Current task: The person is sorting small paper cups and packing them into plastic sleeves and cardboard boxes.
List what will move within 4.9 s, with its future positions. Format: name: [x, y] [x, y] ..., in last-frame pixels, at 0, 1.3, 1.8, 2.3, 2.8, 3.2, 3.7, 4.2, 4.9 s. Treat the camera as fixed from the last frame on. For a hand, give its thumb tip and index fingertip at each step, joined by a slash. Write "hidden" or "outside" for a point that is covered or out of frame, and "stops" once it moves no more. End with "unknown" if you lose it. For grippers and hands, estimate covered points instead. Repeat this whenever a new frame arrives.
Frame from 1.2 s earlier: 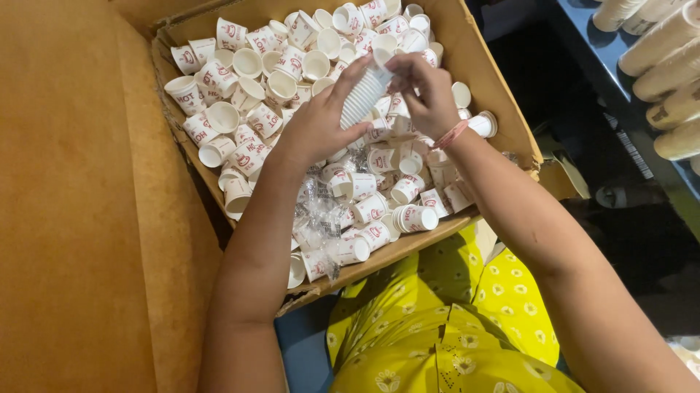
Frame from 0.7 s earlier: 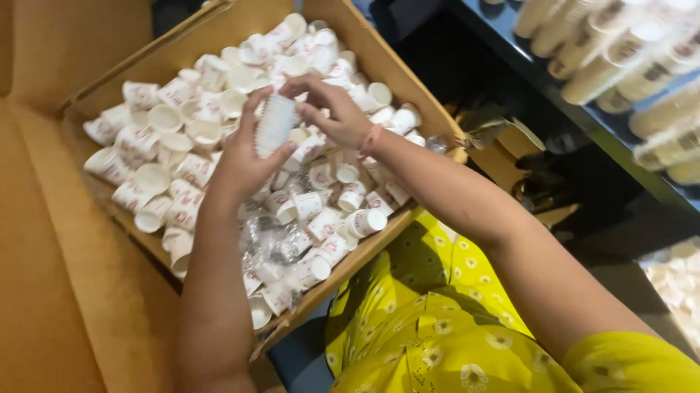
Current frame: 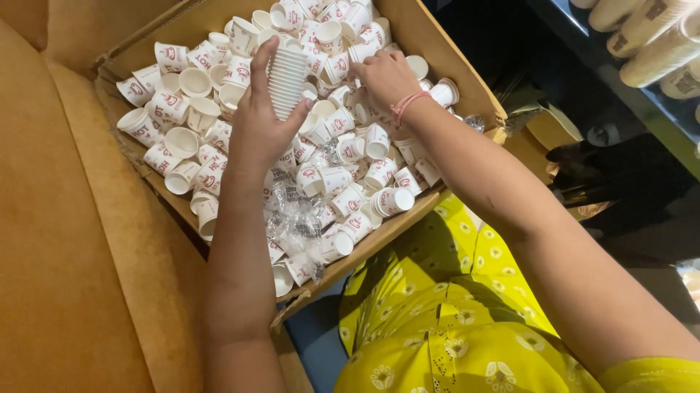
tall stack of nested white paper cups: [287, 83] [310, 97] [314, 101] [312, 108] [364, 103] outside outside hidden hidden
white paper cup with red print: [363, 56] [341, 42] hidden hidden hidden hidden hidden hidden hidden
left hand: [308, 101]/[273, 39] [324, 124]/[307, 60] [330, 129]/[313, 58] [331, 118]/[315, 47] [296, 71]/[340, 70] [316, 77]/[338, 69] [316, 86]/[331, 71] [318, 102]/[296, 62] [302, 117]/[288, 75]
right hand: [365, 94]/[352, 83] [342, 61]/[347, 16] [341, 86]/[322, 74] [332, 122]/[324, 48] [376, 131]/[382, 80] [647, 193]/outside outside unknown

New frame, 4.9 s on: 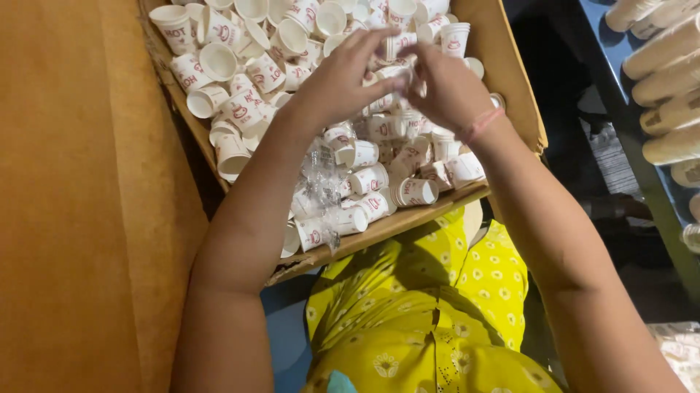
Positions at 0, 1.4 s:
left hand: [391, 91]/[391, 45] [330, 73]/outside
right hand: [397, 93]/[399, 62] [384, 112]/[364, 98]

